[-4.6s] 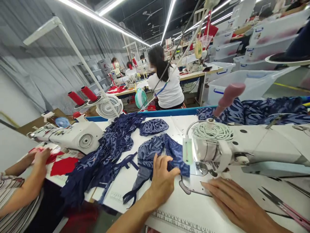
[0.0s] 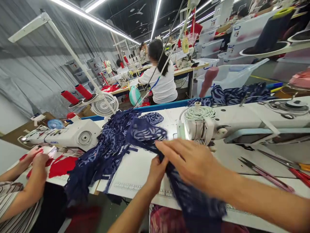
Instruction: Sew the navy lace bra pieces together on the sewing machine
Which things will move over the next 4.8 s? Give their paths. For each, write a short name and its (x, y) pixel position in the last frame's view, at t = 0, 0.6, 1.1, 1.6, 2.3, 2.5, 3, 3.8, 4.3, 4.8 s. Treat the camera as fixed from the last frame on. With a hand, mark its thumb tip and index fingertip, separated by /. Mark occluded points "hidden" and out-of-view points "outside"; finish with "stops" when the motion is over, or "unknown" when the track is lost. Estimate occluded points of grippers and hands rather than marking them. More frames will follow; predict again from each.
navy lace bra: (167, 162) (162, 155) (166, 150) (167, 141) (167, 141) (167, 141) (167, 138) (166, 139) (168, 151) (162, 171)
left hand: (170, 158)/(172, 161) (186, 173)/(185, 159) (194, 171)/(186, 149) (193, 159)/(191, 151) (187, 162)/(194, 155) (188, 162)/(193, 158) (187, 157)/(192, 151) (186, 162)/(188, 152) (161, 152)/(156, 155) (163, 175)/(161, 163)
right hand: (176, 154)/(160, 146) (205, 172)/(193, 167) (201, 166)/(198, 169) (201, 180)/(195, 178) (202, 163)/(193, 155) (207, 167)/(194, 159) (204, 169)/(195, 169) (203, 174)/(195, 169) (201, 175)/(194, 172) (199, 175)/(189, 167)

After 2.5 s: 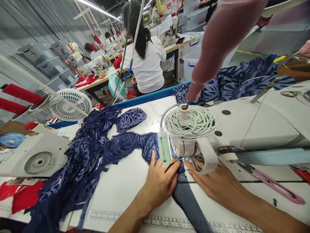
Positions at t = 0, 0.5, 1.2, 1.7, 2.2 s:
navy lace bra: (150, 146) (149, 143) (148, 146) (151, 162) (140, 207)
left hand: (175, 174)/(181, 167) (174, 167)/(179, 159) (173, 175)/(175, 160) (143, 165)/(137, 169) (140, 216)/(138, 194)
right hand: (198, 175)/(183, 166) (195, 183)/(184, 181) (194, 191)/(184, 183) (192, 192)/(183, 188) (189, 208)/(174, 204)

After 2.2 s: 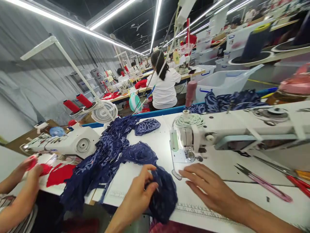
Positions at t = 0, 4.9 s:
navy lace bra: (155, 178) (151, 201)
left hand: (155, 183)/(154, 170) (123, 207)/(122, 206)

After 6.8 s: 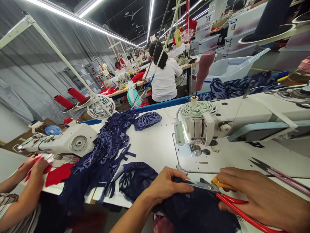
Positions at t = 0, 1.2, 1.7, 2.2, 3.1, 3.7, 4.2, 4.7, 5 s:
navy lace bra: (174, 201) (176, 198) (178, 199) (194, 203) (208, 208) (216, 211) (210, 210) (202, 167) (205, 170)
red and orange handled scissors: (216, 189) (221, 192) (264, 185) outside stops
left hand: (201, 194)/(193, 186) (197, 185)/(192, 182) (195, 184)/(191, 182) (195, 194)/(207, 174) (170, 186)/(170, 186) (166, 184)/(163, 181) (170, 189)/(170, 186) (172, 192)/(174, 184) (202, 199)/(198, 180)
right hand: (216, 200)/(226, 195) (222, 202)/(234, 203) unknown

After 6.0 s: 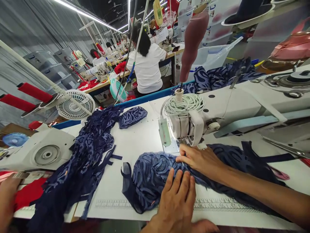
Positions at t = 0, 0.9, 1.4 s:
left hand: (221, 232)/(195, 178) (213, 219)/(196, 178) (212, 218)/(197, 180)

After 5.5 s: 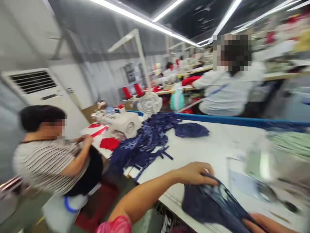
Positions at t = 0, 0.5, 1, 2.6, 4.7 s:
navy lace cup piece: (216, 204) (223, 191) (222, 184) (229, 167) (254, 214)
left hand: (220, 186)/(213, 180) (244, 201)/(254, 201) (242, 204)/(260, 201) (251, 186)/(260, 186) (266, 225)/(256, 232)

